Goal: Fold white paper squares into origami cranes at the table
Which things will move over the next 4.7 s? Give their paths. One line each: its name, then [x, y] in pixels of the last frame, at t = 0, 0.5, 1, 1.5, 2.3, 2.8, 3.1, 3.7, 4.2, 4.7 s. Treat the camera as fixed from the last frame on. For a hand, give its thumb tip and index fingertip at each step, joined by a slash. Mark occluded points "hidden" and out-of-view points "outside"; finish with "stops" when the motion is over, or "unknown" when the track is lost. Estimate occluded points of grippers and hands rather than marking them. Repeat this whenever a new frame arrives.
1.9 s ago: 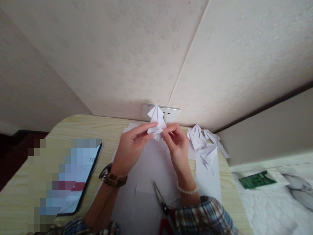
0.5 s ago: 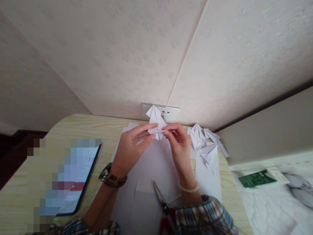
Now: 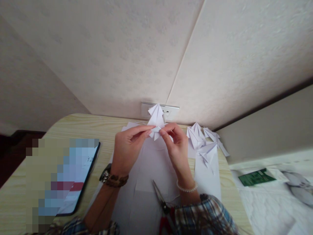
partly folded white origami paper: [156, 121] [154, 123] [152, 126] [152, 125] [151, 124] [150, 123] [154, 127] [150, 128] [153, 129] [155, 131]
left hand: [153, 130]/[156, 128] [154, 130]/[149, 120] [155, 131]/[149, 128] [154, 131]/[149, 125] [152, 130]/[145, 127] [149, 126]/[149, 123] [150, 128]/[148, 119] [154, 131]/[150, 117] [157, 134]/[154, 119] [159, 136]/[155, 121]
right hand: [160, 130]/[161, 134] [159, 130]/[165, 123] [152, 133]/[157, 137] [150, 135]/[154, 139] [152, 132]/[157, 140] [157, 130]/[159, 122] [162, 130]/[169, 114] [157, 130]/[157, 129] [155, 132]/[157, 132] [157, 133]/[160, 136]

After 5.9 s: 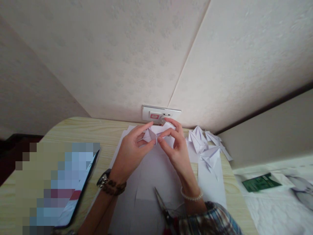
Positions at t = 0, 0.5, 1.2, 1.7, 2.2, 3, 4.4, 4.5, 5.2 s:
partly folded white origami paper: [156, 134] [155, 134] [154, 133] [154, 133] [154, 131] [155, 132] [156, 142] [154, 140] [150, 140]
left hand: [157, 137]/[153, 122] [157, 139]/[154, 122] [156, 136]/[153, 123] [156, 136]/[154, 124] [154, 134]/[153, 120] [157, 138]/[157, 121] [153, 135]/[156, 126] [153, 134]/[155, 126] [150, 132]/[155, 129]
right hand: [158, 137]/[159, 140] [158, 137]/[160, 141] [157, 139]/[159, 142] [156, 140]/[160, 144] [159, 137]/[159, 137] [161, 135]/[162, 138] [161, 134]/[158, 133] stops

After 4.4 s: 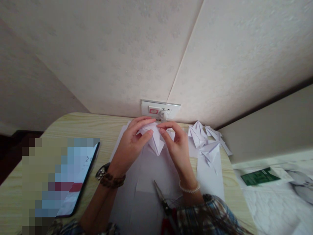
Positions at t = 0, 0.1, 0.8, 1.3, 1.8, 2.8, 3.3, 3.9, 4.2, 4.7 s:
partly folded white origami paper: [155, 136] [153, 135] [149, 135] [150, 134] [151, 134] [152, 132] [154, 131] stops
right hand: [160, 129]/[157, 128] [159, 129]/[157, 127] [158, 129]/[157, 129] [158, 129]/[158, 129] [158, 130]/[158, 131] [158, 130]/[159, 133] [160, 131]/[159, 135] [158, 131]/[157, 135] [162, 128]/[159, 129] [161, 129]/[161, 132]

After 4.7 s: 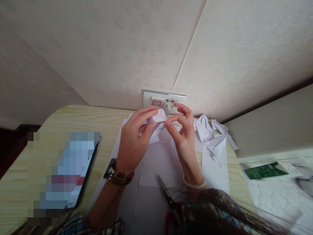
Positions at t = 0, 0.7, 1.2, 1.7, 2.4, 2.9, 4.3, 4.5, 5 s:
partly folded white origami paper: [157, 123] [159, 122] [156, 128] [155, 129] [155, 129] [155, 128] stops
right hand: [165, 121]/[165, 125] [163, 122]/[164, 128] [167, 122]/[163, 117] [162, 125]/[159, 121] [162, 124]/[159, 122] [163, 124]/[161, 122] [162, 123]/[162, 123] [161, 124]/[160, 125] [163, 124]/[163, 123]

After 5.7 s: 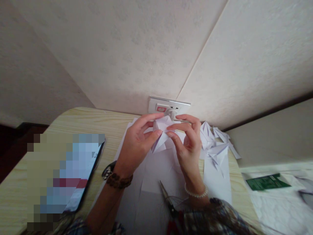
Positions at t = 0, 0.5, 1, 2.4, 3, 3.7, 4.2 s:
partly folded white origami paper: [161, 131] [161, 128] [161, 130] [167, 131] [164, 126] [160, 123] [163, 125]
left hand: [163, 130]/[164, 115] [162, 131]/[159, 112] [161, 127]/[161, 120] [170, 137]/[167, 129] [170, 131]/[164, 129] [165, 128]/[160, 128] [164, 129]/[164, 132]
right hand: [168, 130]/[168, 128] [165, 130]/[165, 130] [166, 129]/[166, 130] [175, 124]/[176, 120] [166, 130]/[172, 119] [163, 130]/[173, 112] [162, 130]/[171, 117]

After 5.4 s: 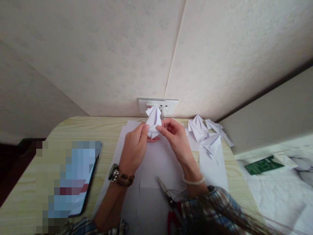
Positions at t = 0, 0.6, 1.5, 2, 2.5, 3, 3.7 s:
left hand: [149, 125]/[154, 132] [152, 128]/[156, 131] [151, 128]/[155, 132] [153, 127]/[156, 129] [152, 126]/[148, 122] [152, 128]/[149, 116] [154, 130]/[152, 116]
right hand: [156, 127]/[159, 127] [156, 127]/[159, 128] [156, 127]/[160, 131] [157, 125]/[161, 132] [154, 128]/[156, 134] [160, 124]/[159, 126] [158, 126]/[158, 129]

